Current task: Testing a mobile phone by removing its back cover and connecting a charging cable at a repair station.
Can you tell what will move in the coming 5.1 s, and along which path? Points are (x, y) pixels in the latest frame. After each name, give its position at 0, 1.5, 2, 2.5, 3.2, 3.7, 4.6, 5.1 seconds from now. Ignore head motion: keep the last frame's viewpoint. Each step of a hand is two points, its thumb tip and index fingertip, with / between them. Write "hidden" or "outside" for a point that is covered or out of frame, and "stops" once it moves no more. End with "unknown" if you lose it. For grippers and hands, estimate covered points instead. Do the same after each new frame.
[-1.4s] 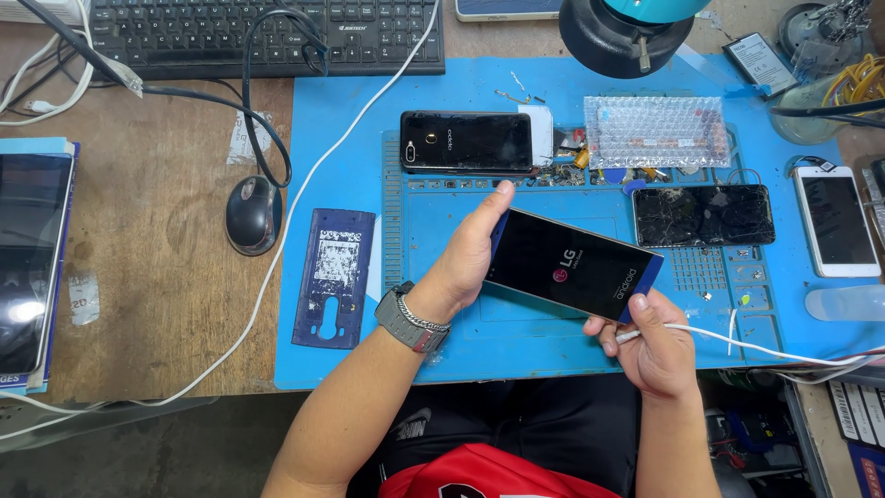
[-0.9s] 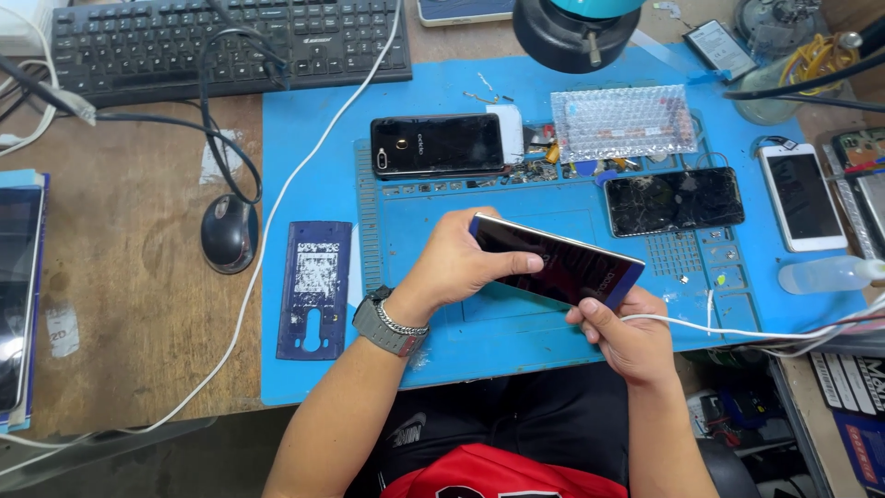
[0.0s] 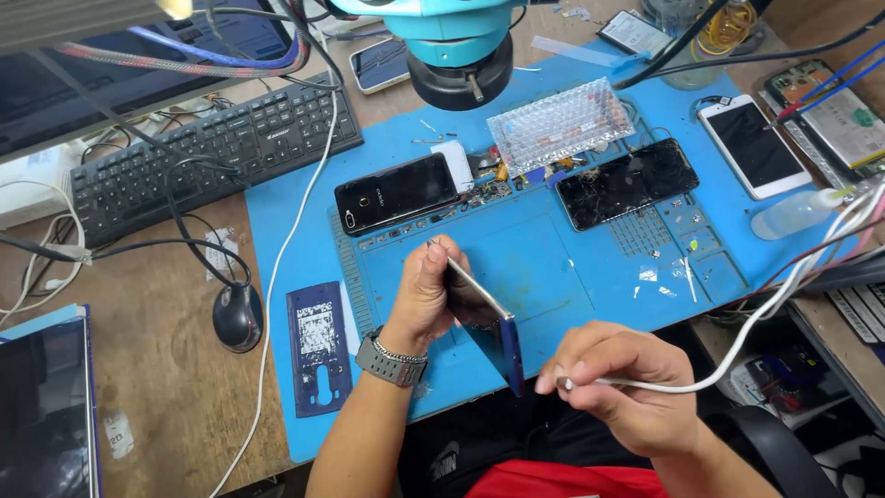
blue LG smartphone: (484, 318) (500, 303) (507, 306) (499, 305) (495, 304) (497, 305) hidden hidden
bunch of white and pink cables: (843, 235) (843, 235) outside (869, 250) (866, 260) (864, 246) outside outside
left hand: (441, 246)/(455, 267) (464, 242)/(463, 271) (474, 245)/(470, 273) (457, 243)/(455, 269) stops
right hand: (575, 392)/(574, 378) (801, 366)/(801, 360) (771, 294)/(769, 288) (723, 339)/(717, 348) (721, 341)/(715, 352) (726, 364)/(721, 348) unknown

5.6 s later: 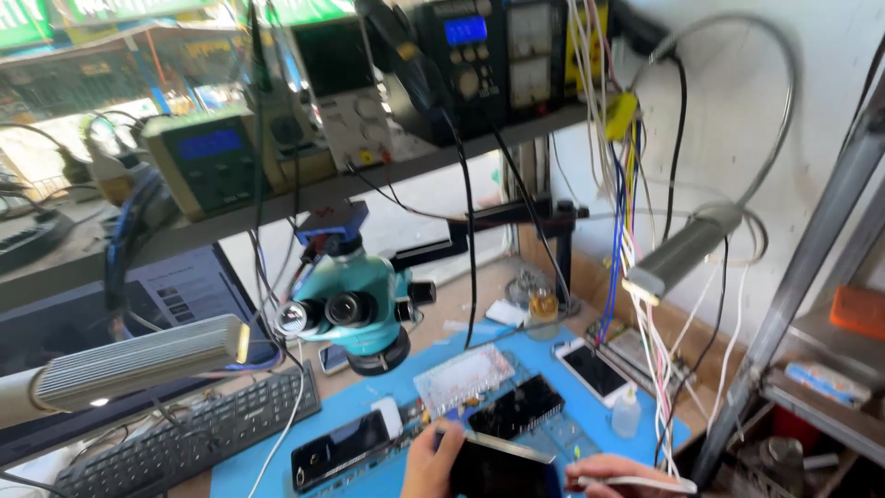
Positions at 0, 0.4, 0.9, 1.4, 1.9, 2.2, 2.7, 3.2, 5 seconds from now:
blue LG smartphone: (501, 470) (537, 473) (519, 480) (480, 495) (476, 488) (476, 494) outside outside (485, 486)
white charging cable: (671, 486) outside outside outside outside outside outside outside outside
left hand: (460, 419)/(457, 442) (499, 412)/(514, 440) (481, 420)/(491, 444) (436, 440)/(438, 464) (435, 437)/(434, 468) (437, 442)/(435, 470) (439, 449)/(441, 478) (440, 455)/(442, 481) (450, 447)/(438, 479)
right hand: (586, 482)/(569, 467) outside/(599, 495) outside/(576, 490) outside/(536, 497) outside/(543, 489) outside outside outside outside/(546, 489)

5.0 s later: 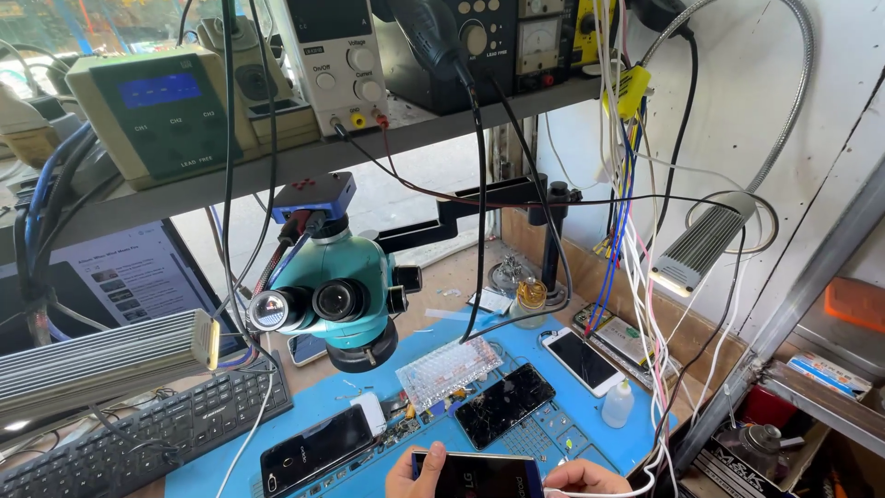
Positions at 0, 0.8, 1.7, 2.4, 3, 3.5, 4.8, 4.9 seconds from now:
white charging cable: (636, 491) outside outside (624, 475) (604, 465) stops
left hand: (443, 438)/(431, 472) (442, 440)/(433, 472) (440, 439)/(431, 472) (405, 445)/(448, 457) (395, 446)/(436, 457) stops
right hand: (543, 496)/(544, 479) (542, 496)/(545, 486) (543, 496)/(544, 484) (558, 467)/(558, 463) (546, 465)/(546, 456) stops

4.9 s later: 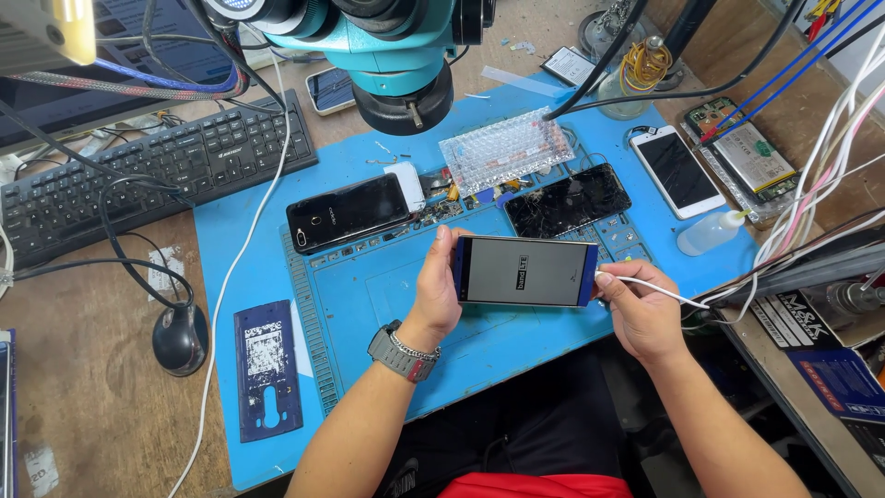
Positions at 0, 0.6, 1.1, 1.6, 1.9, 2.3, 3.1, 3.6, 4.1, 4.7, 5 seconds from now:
blue LG smartphone: (526, 271) (525, 272) (525, 272) (525, 272) (525, 272) (528, 271) (537, 262) stops
left hand: (440, 228)/(484, 251) (440, 227)/(484, 250) (441, 227)/(482, 251) (442, 226)/(481, 250) (444, 226)/(481, 249) (478, 244)/(478, 252) (486, 245)/(493, 248) (502, 268)/(498, 235) stops

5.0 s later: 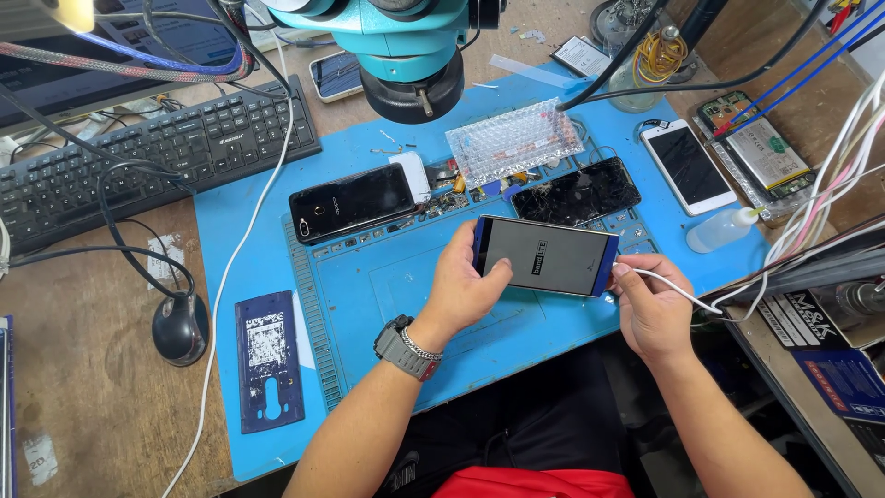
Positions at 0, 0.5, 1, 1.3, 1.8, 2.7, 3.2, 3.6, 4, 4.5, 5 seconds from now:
white charging cable: (687, 295) (688, 296) (684, 294) (686, 296) (685, 296) (685, 298) (684, 295) (687, 313) (682, 353) stops
left hand: (507, 261)/(505, 231) (506, 250)/(502, 233) (453, 227)/(499, 221) (472, 233)/(507, 234) (472, 227)/(501, 243) (467, 225)/(504, 238) (478, 242)/(492, 222) (484, 241)/(492, 215) (481, 227)/(481, 195) (457, 227)/(476, 204) (455, 227)/(474, 203)
right hand: (616, 266)/(620, 260) (613, 265)/(617, 259) (609, 266)/(612, 258) (612, 265)/(616, 256) (608, 268)/(610, 258) (602, 271)/(606, 258) (604, 269)/(608, 254) (601, 286)/(614, 274) (601, 290)/(603, 290) (599, 295)/(609, 290) (597, 300)/(609, 294)

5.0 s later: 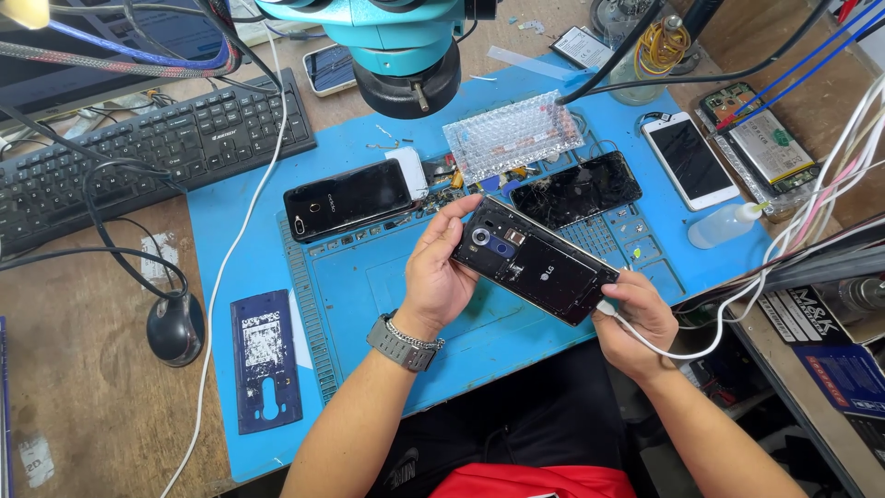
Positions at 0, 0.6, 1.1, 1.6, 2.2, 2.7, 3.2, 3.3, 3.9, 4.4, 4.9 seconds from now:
blue LG smartphone: (535, 260) (530, 262) (529, 262) (528, 265) (525, 266) (526, 270) (526, 287) (526, 289) (531, 295) (557, 252) (551, 250)
white charging cable: (684, 357) (685, 354) (683, 353) (681, 352) (679, 351) (679, 350) (680, 354) (680, 354) (682, 353) (691, 306) (694, 305)
left hand: (453, 224)/(473, 200) (452, 224)/(471, 202) (451, 222)/(472, 201) (441, 221)/(473, 199) (447, 225)/(474, 197) (452, 226)/(477, 199) (461, 243)/(485, 240) (462, 244)/(482, 243) (454, 232)/(480, 252) (501, 243)/(507, 229) (471, 223)/(495, 219)
right hand: (598, 297)/(610, 290) (592, 300)/(605, 289) (594, 300)/(606, 288) (587, 301)/(600, 289) (586, 305)/(594, 291) (582, 308)/(591, 296) (577, 316)/(594, 304) (576, 318)/(594, 305) (574, 322)/(588, 305) (612, 280)/(616, 290) (623, 275)/(619, 264)

